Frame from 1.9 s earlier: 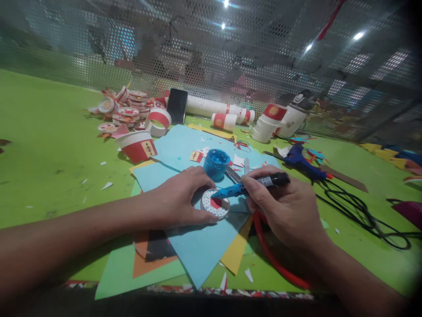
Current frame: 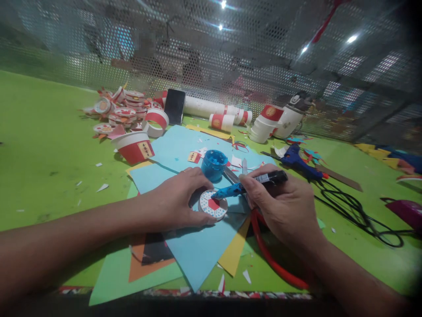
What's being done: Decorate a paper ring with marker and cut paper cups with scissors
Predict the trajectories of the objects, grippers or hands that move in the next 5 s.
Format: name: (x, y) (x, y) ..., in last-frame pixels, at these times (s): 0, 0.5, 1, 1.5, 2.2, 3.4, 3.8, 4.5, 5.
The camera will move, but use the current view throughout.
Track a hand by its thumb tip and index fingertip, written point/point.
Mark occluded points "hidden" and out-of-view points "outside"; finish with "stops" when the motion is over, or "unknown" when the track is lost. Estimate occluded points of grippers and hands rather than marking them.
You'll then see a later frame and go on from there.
black marker with blue-painted tip: (249, 185) (249, 185) (263, 177) (266, 176) (277, 160) (241, 143) (266, 139) (260, 176) (254, 179)
right hand: (240, 176)/(248, 189) (238, 176)/(248, 193) (267, 163)/(268, 184) (274, 161)/(267, 172) (298, 149)/(282, 154) (235, 144)/(233, 147) (262, 138)/(258, 144) (271, 156)/(266, 166) (255, 167)/(254, 181)

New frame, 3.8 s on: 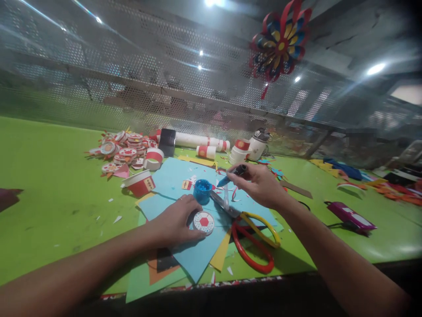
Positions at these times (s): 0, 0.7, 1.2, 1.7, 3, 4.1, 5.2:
black marker with blue-painted tip: (231, 175) (231, 198) (228, 200) (223, 203) (221, 204) (225, 205) (221, 207)
right hand: (228, 175)/(228, 178) (236, 185)/(234, 191) (227, 193)/(229, 202) (222, 200)/(221, 207) (219, 200)/(219, 207) (222, 200)/(224, 207) (216, 202)/(221, 209)

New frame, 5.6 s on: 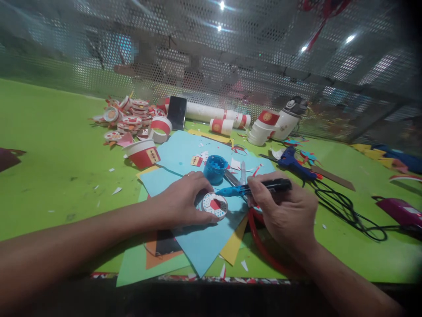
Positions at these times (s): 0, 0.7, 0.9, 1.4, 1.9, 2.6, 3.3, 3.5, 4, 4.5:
right hand: (248, 179)/(250, 192) (239, 182)/(242, 193) (238, 182)/(242, 192) (238, 182)/(242, 192) (243, 179)/(246, 191) (237, 181)/(242, 192) (248, 177)/(258, 199) (252, 180)/(260, 200) (242, 180)/(247, 196) (240, 182)/(245, 197)

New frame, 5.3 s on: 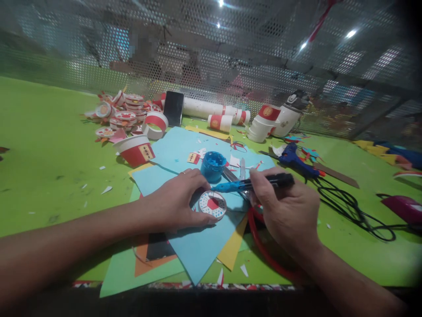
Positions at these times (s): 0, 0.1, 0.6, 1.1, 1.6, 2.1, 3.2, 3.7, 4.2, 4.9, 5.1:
black marker with blue-painted tip: (251, 184) (251, 186) (246, 187) (245, 185) (255, 188) (246, 191) (255, 182) (264, 166) (263, 177) (241, 188) (240, 188)
left hand: (217, 219)/(209, 196) (217, 219)/(209, 196) (217, 220)/(208, 196) (217, 219)/(209, 196) (217, 220)/(209, 196) (216, 219)/(210, 196) (214, 220)/(213, 194) (219, 219)/(208, 195) (214, 223)/(218, 196) (217, 224)/(215, 199) (219, 224)/(215, 200)
right hand: (248, 172)/(253, 196) (248, 172)/(254, 197) (243, 176)/(251, 196) (239, 175)/(247, 191) (254, 175)/(255, 192) (244, 182)/(246, 196) (255, 167)/(257, 184) (274, 160)/(267, 157) (269, 168)/(269, 172) (239, 181)/(239, 188) (236, 181)/(236, 188)

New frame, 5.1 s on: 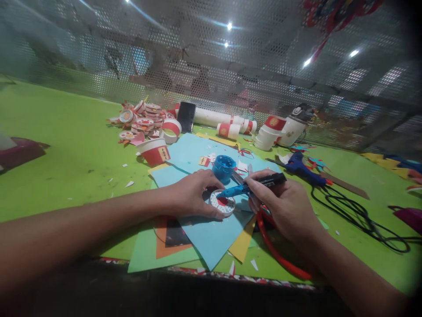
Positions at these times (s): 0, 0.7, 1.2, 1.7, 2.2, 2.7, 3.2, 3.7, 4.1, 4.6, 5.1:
black marker with blue-painted tip: (251, 187) (250, 192) (247, 189) (276, 176) (267, 182) (267, 177) (263, 180) (253, 185) (252, 186) (249, 186) (248, 185)
right hand: (247, 180)/(247, 187) (244, 189)/(242, 195) (242, 188)/(239, 193) (275, 162)/(278, 175) (266, 169)/(264, 176) (267, 169)/(267, 171) (262, 174)/(264, 178) (248, 182)/(249, 183) (247, 184)/(246, 187) (243, 185)/(243, 187) (242, 182)/(244, 185)

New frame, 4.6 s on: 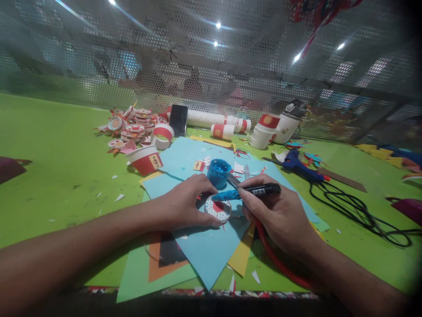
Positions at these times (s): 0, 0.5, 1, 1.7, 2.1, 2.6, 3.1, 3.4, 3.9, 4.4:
black marker with blue-painted tip: (245, 193) (244, 192) (254, 189) (246, 192) (246, 192) (247, 192) (251, 193) (251, 194) (246, 196) (256, 196)
right hand: (239, 192)/(239, 194) (237, 188)/(240, 192) (249, 184)/(250, 190) (242, 190)/(243, 195) (240, 190)/(245, 197) (242, 190)/(249, 200) (243, 190)/(249, 200) (242, 190)/(247, 200) (236, 192)/(254, 209) (250, 188)/(257, 204)

